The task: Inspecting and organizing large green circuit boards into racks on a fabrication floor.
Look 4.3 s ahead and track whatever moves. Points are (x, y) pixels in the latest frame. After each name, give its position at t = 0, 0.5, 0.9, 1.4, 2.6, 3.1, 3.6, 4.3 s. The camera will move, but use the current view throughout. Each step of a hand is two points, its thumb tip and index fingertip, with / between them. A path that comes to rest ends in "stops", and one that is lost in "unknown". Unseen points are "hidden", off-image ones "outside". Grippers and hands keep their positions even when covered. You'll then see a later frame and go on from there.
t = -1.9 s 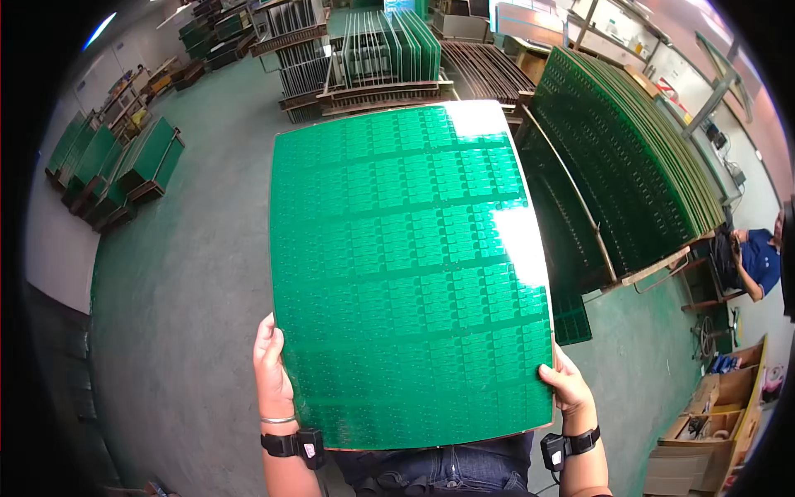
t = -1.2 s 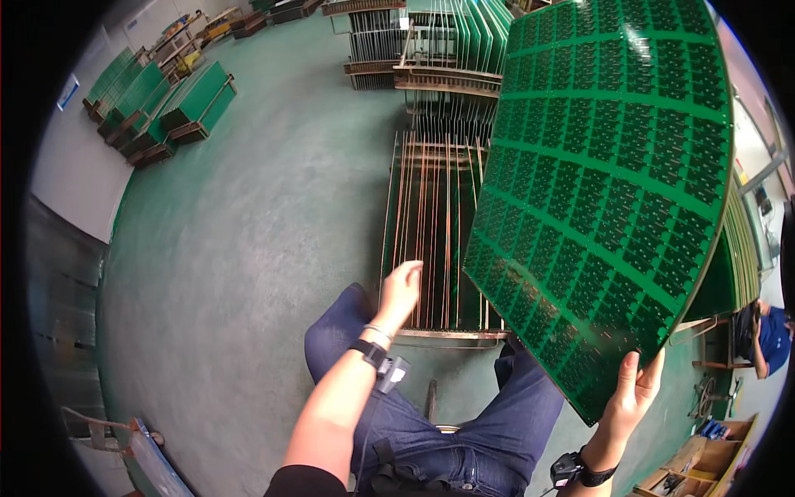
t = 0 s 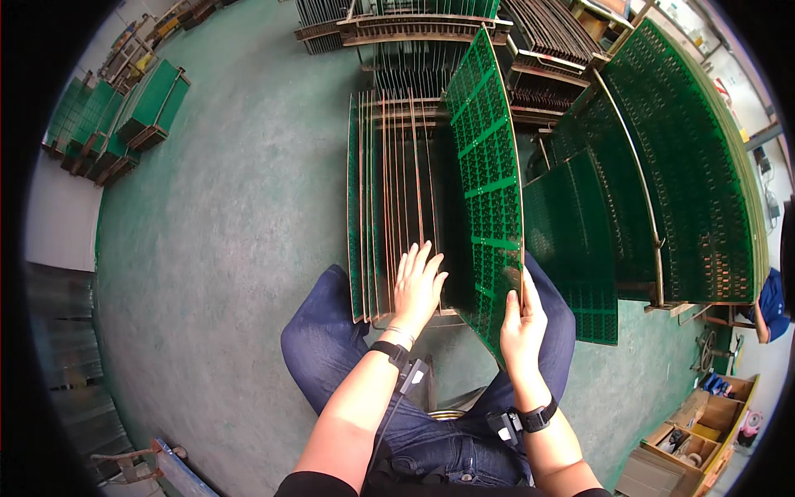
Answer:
large green circuit board: (489, 196) (483, 189) (456, 191) hidden hidden hidden hidden hidden
large green circuit board: hidden (418, 185) (418, 185) (386, 197) (386, 230) (402, 296) (426, 265) (438, 286)
left hand: (444, 273)/(439, 256) (439, 275)/(434, 266) (442, 280)/(437, 278) (356, 295)/(347, 308) (234, 361)/(246, 336) (205, 374)/(207, 359) (204, 397)/(198, 374) (257, 391)/(259, 362)
right hand: (512, 294)/(520, 267) (505, 271)/(517, 232) (464, 276)/(464, 243) (483, 318)/(481, 293) (610, 312)/(604, 306) (627, 299)/(621, 279) (681, 277)/(680, 255) (626, 316)/(613, 293)

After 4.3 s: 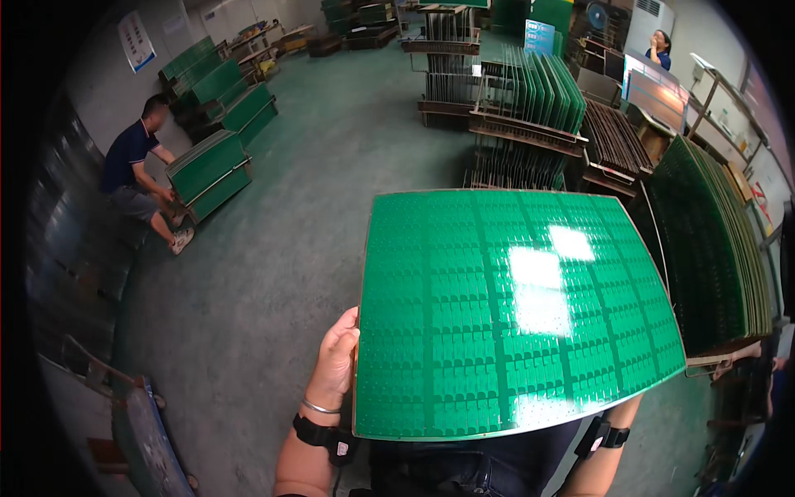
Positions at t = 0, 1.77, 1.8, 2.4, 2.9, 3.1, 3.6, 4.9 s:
large green circuit board: (509, 311) (537, 247) (549, 236) (614, 234) (544, 260) (547, 264) (544, 265) hidden
left hand: (363, 328)/(374, 309) (356, 294)/(380, 287) (371, 288)/(395, 283) (487, 305)/(488, 304) (495, 317)/(500, 306) (495, 316)/(500, 303) (501, 319)/(495, 318) (337, 284)/(344, 281)
right hand: (642, 364)/(633, 346) (581, 390)/(582, 360) (564, 400)/(566, 366) (610, 353)/(614, 340) (546, 332)/(557, 310) (546, 333)/(557, 313) (545, 332)/(556, 309) (540, 340)/(537, 333)

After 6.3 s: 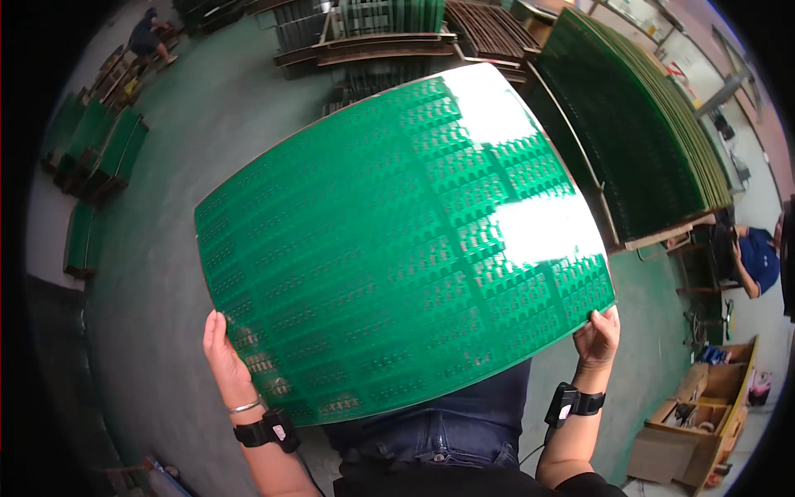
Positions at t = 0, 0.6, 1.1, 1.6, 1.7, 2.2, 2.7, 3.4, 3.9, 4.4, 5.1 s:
large green circuit board: (404, 248) (434, 240) (410, 222) (398, 281) (386, 266) (355, 231) (361, 217) (370, 212) (366, 202) (390, 208) (503, 124)
left hand: (219, 314)/(224, 306) (214, 317)/(216, 309) (182, 316)/(187, 300) (207, 305)/(210, 289) (207, 306)/(223, 282) (227, 312)/(228, 277) (243, 333)/(236, 298) (263, 350)/(251, 324) (237, 344)/(221, 318) (224, 339)/(212, 315) (325, 280)/(335, 264)
right hand: (596, 313)/(595, 272) (591, 324)/(585, 274) (613, 270)/(588, 253) (591, 205)/(585, 190) (591, 215)/(584, 198) (581, 261)/(571, 243) (562, 255)/(552, 242) (560, 267)/(548, 252) (550, 286)/(547, 259) (533, 298)/(530, 262) (446, 329)/(449, 301)

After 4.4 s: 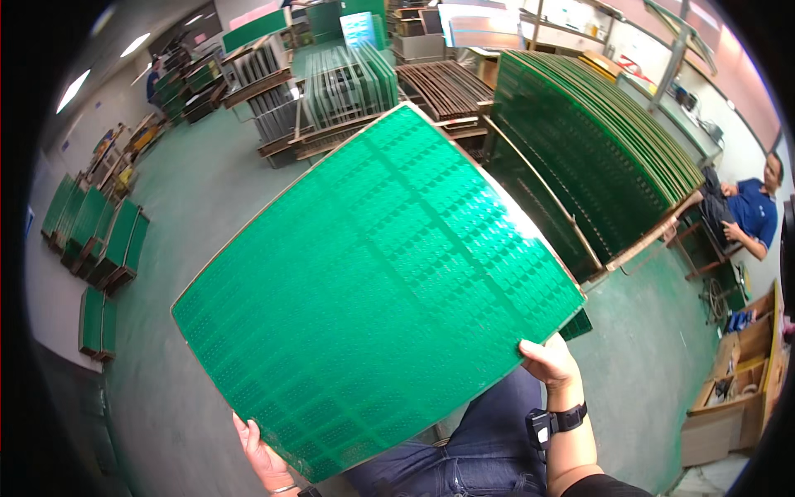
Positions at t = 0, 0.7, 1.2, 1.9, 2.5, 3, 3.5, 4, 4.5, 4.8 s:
large green circuit board: (379, 292) (461, 195) (427, 220) (401, 246) (402, 258) hidden hidden hidden hidden hidden
large green circuit board: hidden hidden hidden hidden hidden (300, 296) (355, 291) (365, 314) (379, 349) (361, 316)
left hand: (252, 420)/(238, 400) (335, 361)/(341, 347) (385, 329)/(388, 319) (401, 332)/(400, 317) (400, 334)/(395, 334) (222, 394)/(235, 381) (247, 402)/(260, 379) (235, 412)/(242, 398) (232, 418)/(231, 406) (206, 414)/(198, 398)
right hand: (522, 344)/(515, 311) (444, 388)/(443, 364) (471, 322)/(474, 295) (430, 303)/(429, 267) (436, 333)/(427, 307) (452, 332)/(446, 318) (473, 339)/(459, 322) (584, 295)/(569, 280) (566, 310)/(562, 294) (590, 273)/(586, 255)

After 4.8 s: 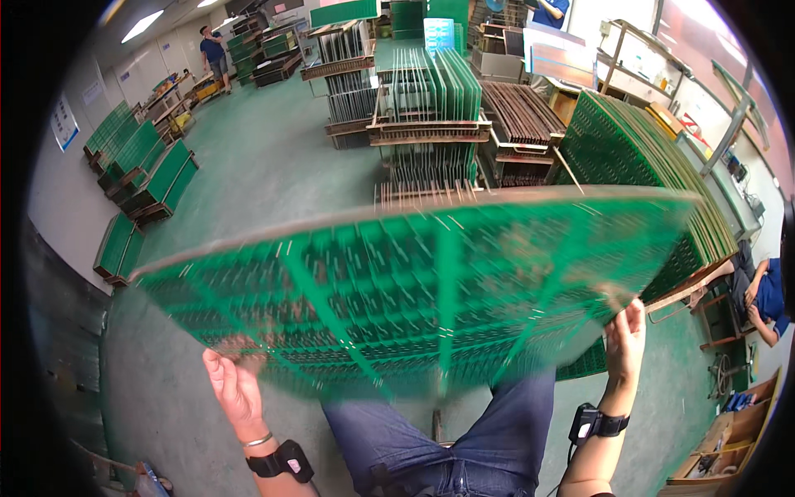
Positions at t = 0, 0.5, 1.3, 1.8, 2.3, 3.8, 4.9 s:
large green circuit board: (422, 298) (436, 334) (427, 296) (424, 290) (426, 284) (494, 216) (445, 255)
left hand: (228, 359)/(224, 342) (245, 356)/(266, 330) (327, 388)/(310, 344) (311, 393)/(291, 354) (278, 383)/(265, 356) (431, 319)/(430, 302) (431, 328)/(427, 325)
right hand: (622, 309)/(622, 293) (616, 291)/(607, 279) (597, 325)/(584, 313) (590, 340)/(581, 324) (555, 360)/(553, 330) (535, 321)/(545, 296) (449, 316)/(449, 290)

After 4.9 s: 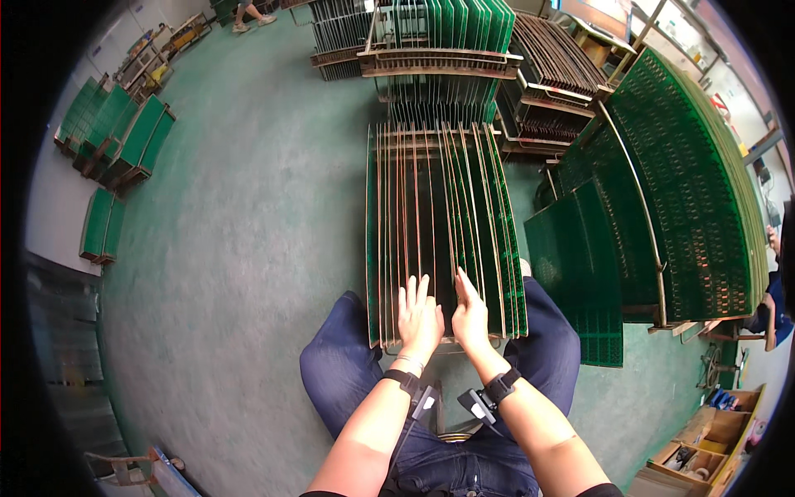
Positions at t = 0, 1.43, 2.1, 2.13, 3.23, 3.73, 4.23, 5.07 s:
large green circuit board: hidden (406, 291) (423, 429) (437, 413) (445, 310) (466, 314) (522, 241) (472, 213)
left hand: (434, 309)/(430, 306) (246, 379)/(259, 359) (215, 420)/(205, 412) (225, 429)/(214, 422) (280, 407)/(268, 379) (271, 393)/(263, 368) (315, 356)/(323, 337) (419, 304)/(425, 295)
right hand: (457, 299)/(458, 268) (602, 340)/(590, 315) (661, 294)/(660, 274) (656, 295)/(655, 276) (636, 348)/(631, 327) (615, 374)/(615, 338) (505, 446)/(508, 409) (492, 344)/(503, 316)

